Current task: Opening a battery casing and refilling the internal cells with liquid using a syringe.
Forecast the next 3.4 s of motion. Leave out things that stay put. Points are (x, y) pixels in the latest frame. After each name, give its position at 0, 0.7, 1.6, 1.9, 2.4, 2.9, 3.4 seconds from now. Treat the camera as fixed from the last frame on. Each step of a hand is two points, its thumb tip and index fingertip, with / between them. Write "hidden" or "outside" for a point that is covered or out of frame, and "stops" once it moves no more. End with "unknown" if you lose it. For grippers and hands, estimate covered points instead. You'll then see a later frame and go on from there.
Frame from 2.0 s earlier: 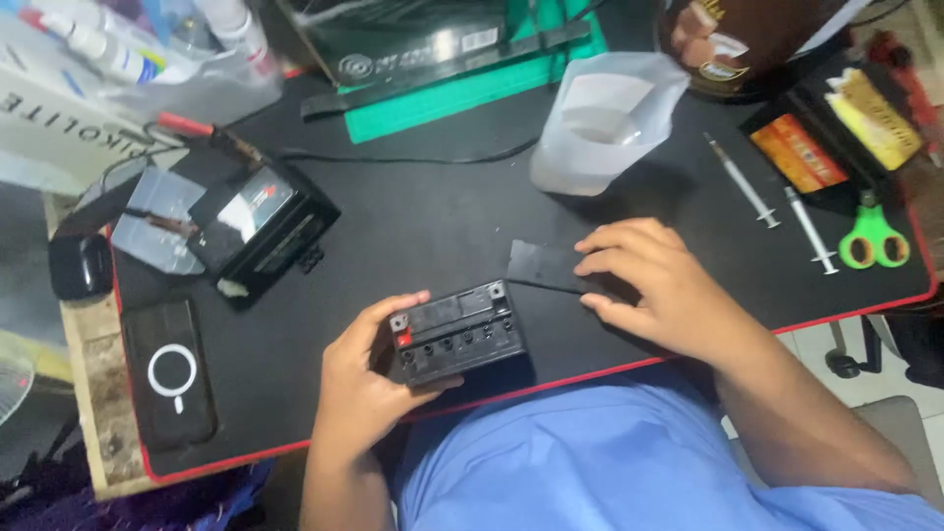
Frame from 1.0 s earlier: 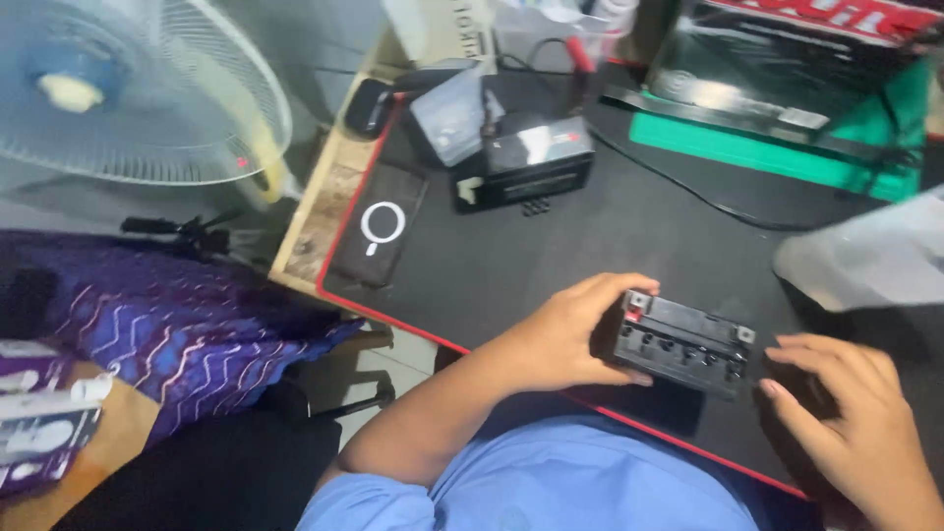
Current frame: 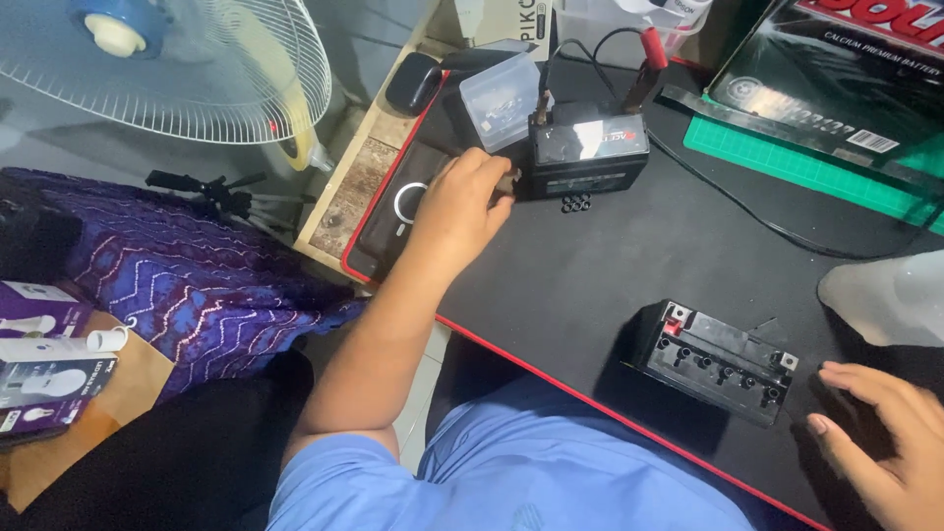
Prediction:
small black battery with six open cells: (717, 363) (717, 363) (717, 363) (717, 363) (717, 363) (717, 363) (689, 354)
small crumpled white tissue scrap: (512, 184) (515, 193) hidden hidden hidden (543, 191) (543, 191)
left hand: (505, 200)/(506, 173) (507, 207)/(520, 171) (571, 158)/(535, 61) (544, 117)/(544, 81) (601, 184)/(600, 177) (665, 289)/(611, 296) (652, 383)/(668, 296)
right hand: (814, 422)/(824, 379) (816, 425)/(824, 385) (822, 411)/(828, 382) (830, 417)/(831, 391) (812, 423)/(809, 391) (837, 454)/(835, 417) outside

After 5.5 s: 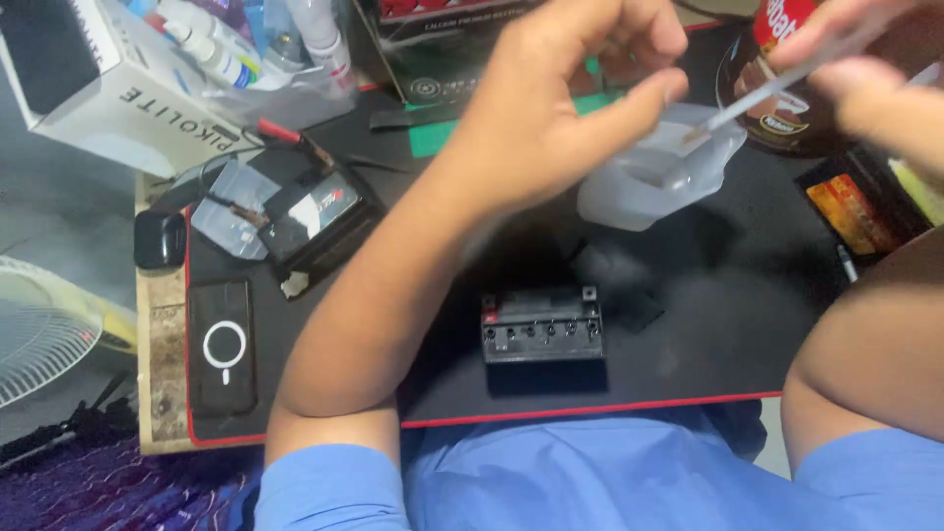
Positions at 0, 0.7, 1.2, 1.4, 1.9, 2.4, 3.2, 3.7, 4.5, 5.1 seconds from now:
thin clear plastic syringe: (767, 91) (698, 101) (698, 111) (703, 111) (707, 119) (700, 113) (701, 108) (704, 99) stops
left hand: (674, 82)/(672, 60) (642, 221)/(666, 127) (695, 134)/(694, 113) (697, 134)/(696, 112) (679, 129)/(681, 121) (690, 126)/(686, 108) (692, 130)/(681, 125) stops
right hand: (814, 78)/(782, 76) (729, 90)/(695, 94) (712, 109)/(702, 107) (716, 112)/(705, 112) (702, 124)/(697, 118) (692, 118)/(696, 111) (730, 103)/(721, 111) (715, 88)/(721, 96) (701, 73)/(729, 59) (721, 46)/(754, 38)

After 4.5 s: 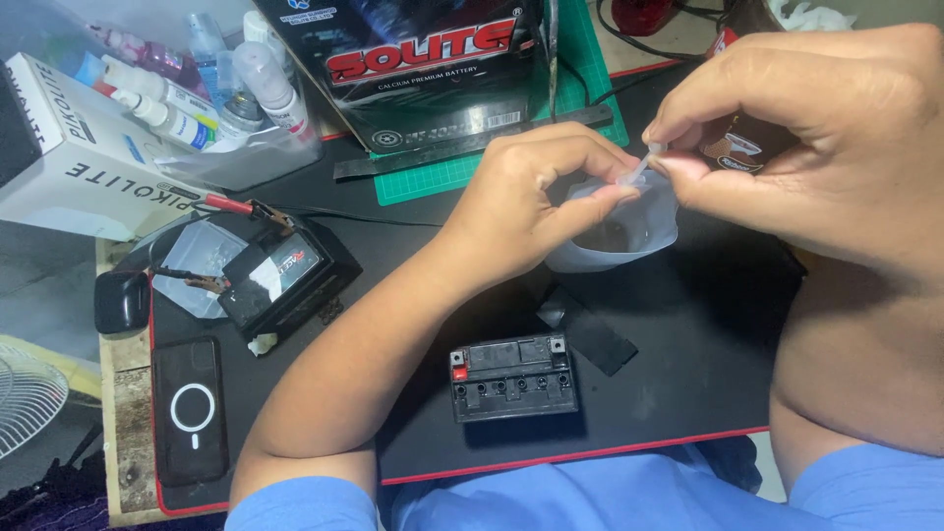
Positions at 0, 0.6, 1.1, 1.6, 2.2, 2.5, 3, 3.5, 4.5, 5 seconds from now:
thin clear plastic syringe: (634, 177) (633, 178) (633, 177) (631, 178) (628, 179) (627, 174) (616, 160) (619, 156) (645, 124) (674, 121)
left hand: (635, 197)/(630, 185) (633, 198)/(625, 189) (633, 197)/(626, 189) (632, 197)/(624, 188) (633, 195)/(622, 188) (629, 192)/(625, 185) (619, 182)/(614, 167) (612, 187)/(587, 177) (469, 426)/(485, 342) (477, 408)/(483, 330)
right hand: (637, 143)/(661, 132) (653, 118)/(682, 114) (664, 125)/(704, 106) (658, 127)/(692, 115) (655, 130)/(680, 107) (629, 144)/(621, 110) (635, 177)/(631, 51) (624, 163)/(627, 107) (647, 119)/(637, 110) (674, 82)/(690, 102)

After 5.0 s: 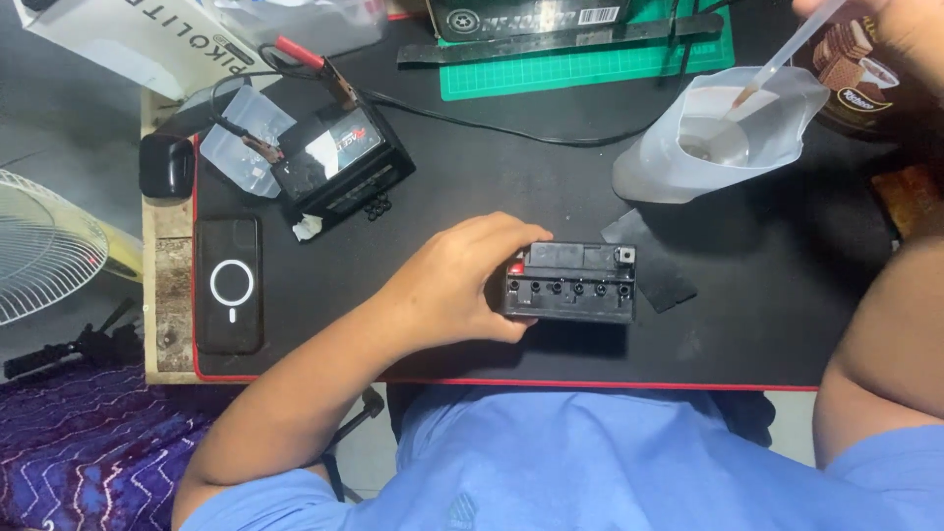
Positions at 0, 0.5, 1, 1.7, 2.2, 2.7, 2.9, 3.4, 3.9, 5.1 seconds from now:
small black battery with six open cells: (569, 280) (566, 255) stops
thin clear plastic syringe: (786, 52) (725, 93) (592, 185) (576, 212) (579, 228) (582, 227) (582, 228) (581, 229) (578, 230) (571, 235)
left hand: (527, 320)/(548, 241) (530, 296)/(542, 214) (536, 291)/(539, 210) stops

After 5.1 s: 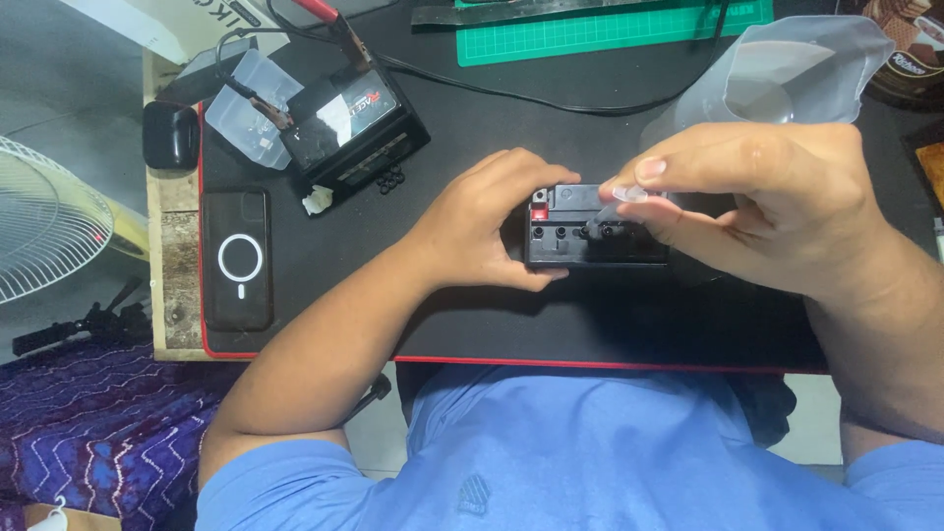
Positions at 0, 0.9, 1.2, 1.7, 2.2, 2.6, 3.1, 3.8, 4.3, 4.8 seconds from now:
thin clear plastic syringe: (614, 205) (608, 208) (608, 208) (683, 166) outside (865, 26) (801, 42) (801, 44) (810, 45) (820, 39)
left hand: (566, 272)/(572, 182) (566, 272)/(574, 182) (565, 272)/(574, 182) (557, 294)/(576, 178) (638, 263)/(657, 175) (820, 53)/outside (812, 38)/(838, 0) (816, 42)/outside (794, 45)/outside (816, 49)/outside
right hand: (627, 209)/(647, 175) (624, 205)/(630, 187) (625, 204)/(625, 189) (702, 170)/(737, 112) outside (901, 5)/outside outside/(810, 17) (839, 14)/(807, 31) (859, 14)/(817, 27) outside/(834, 22)

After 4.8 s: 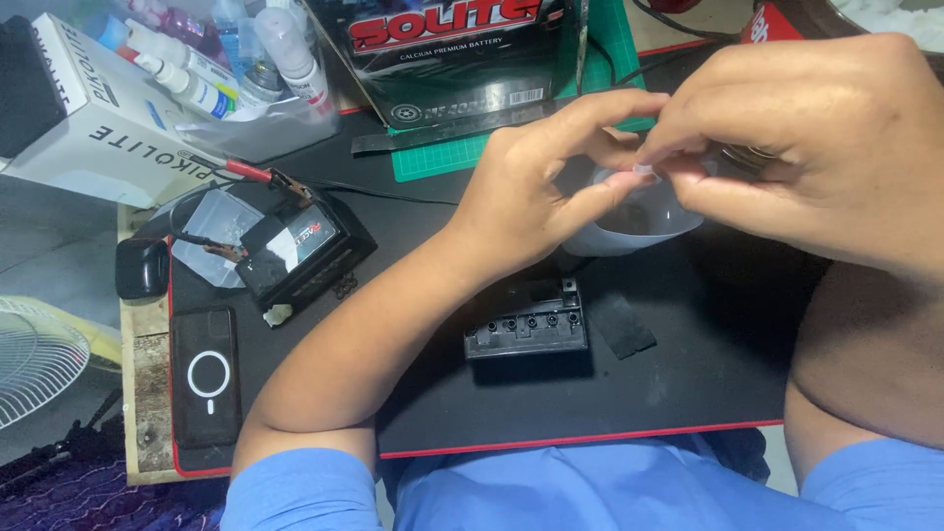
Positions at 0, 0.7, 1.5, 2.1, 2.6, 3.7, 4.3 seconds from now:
thin clear plastic syringe: (642, 173) (649, 165) (648, 161) (649, 158) (649, 158) (651, 156) (650, 145)
left hand: (644, 177)/(660, 108) (648, 179)/(654, 113) (644, 178)/(650, 123) (645, 178)/(648, 129) (645, 178)/(646, 129) (644, 178)/(648, 129) (646, 167)/(646, 109)
right hand: (674, 140)/(646, 162) (677, 121)/(662, 128) (662, 120)/(667, 98) (688, 107)/(717, 53) (695, 88)/(725, 41) (695, 92)/(723, 54) (682, 98)/(691, 59)

